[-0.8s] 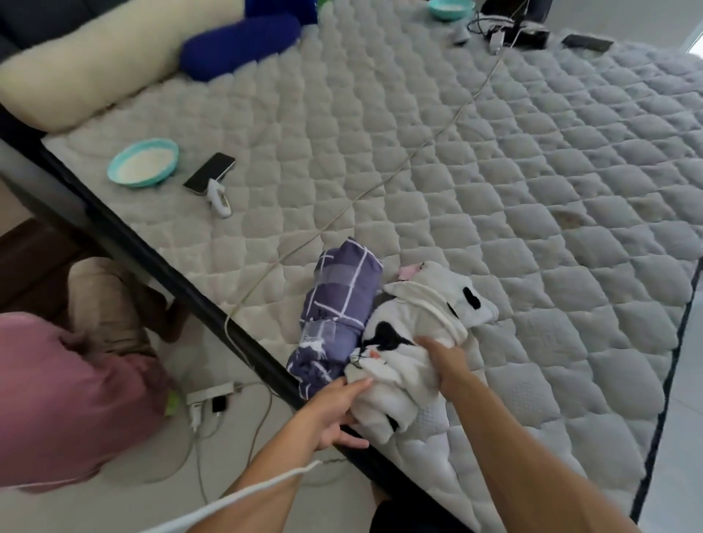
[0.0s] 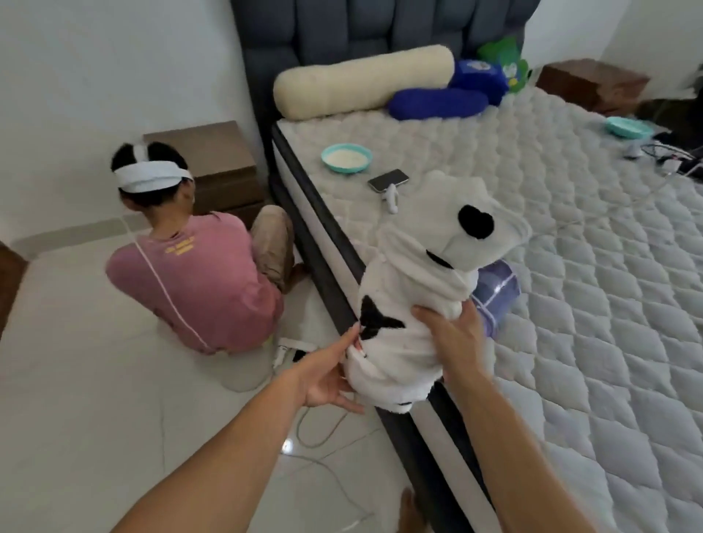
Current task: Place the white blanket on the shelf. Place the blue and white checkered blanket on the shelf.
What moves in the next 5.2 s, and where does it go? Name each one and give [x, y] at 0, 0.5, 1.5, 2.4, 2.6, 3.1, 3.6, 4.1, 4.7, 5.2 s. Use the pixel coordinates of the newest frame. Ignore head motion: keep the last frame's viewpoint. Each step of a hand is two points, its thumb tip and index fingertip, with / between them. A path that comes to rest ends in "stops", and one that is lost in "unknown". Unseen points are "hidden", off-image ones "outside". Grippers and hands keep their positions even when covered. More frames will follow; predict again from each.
rolled white blanket with black patches: [423, 291] outside outside outside outside outside outside stops
rolled blue and white checkered blanket: [497, 295] [497, 295] [497, 295] [497, 295] [497, 295] [497, 295] [497, 295] [497, 295] [497, 295] [478, 299]
left hand: [362, 326]/[378, 354] outside outside outside outside outside outside [323, 353]/[316, 344] [417, 333]/[404, 341] [462, 315]/[446, 321]
right hand: [414, 305]/[438, 283] outside outside outside outside outside [53, 465]/[90, 435] [412, 405]/[410, 403] [479, 339]/[478, 344] [471, 292]/[482, 304]

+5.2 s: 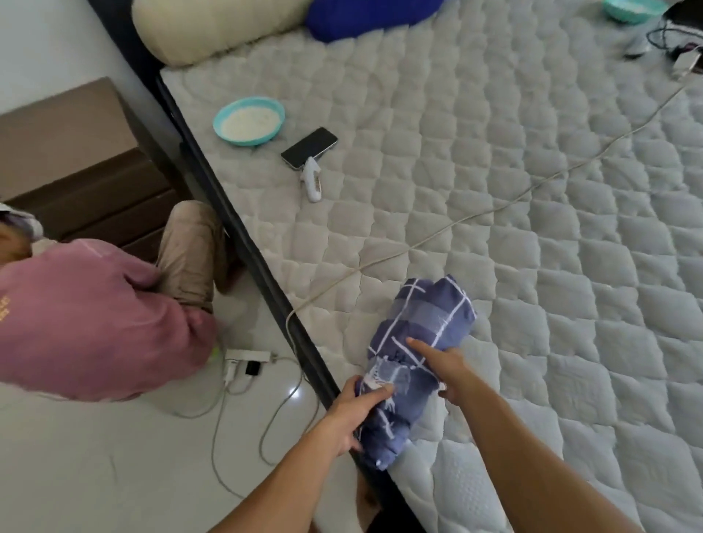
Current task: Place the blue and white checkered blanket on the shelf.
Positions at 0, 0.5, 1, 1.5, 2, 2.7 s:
rolled blue and white checkered blanket: [413, 363] [393, 362] outside outside outside outside
left hand: [393, 387]/[378, 383] [374, 401]/[351, 385] outside outside unknown
right hand: [408, 340]/[429, 341] [389, 352]/[404, 348] outside/[97, 530] unknown

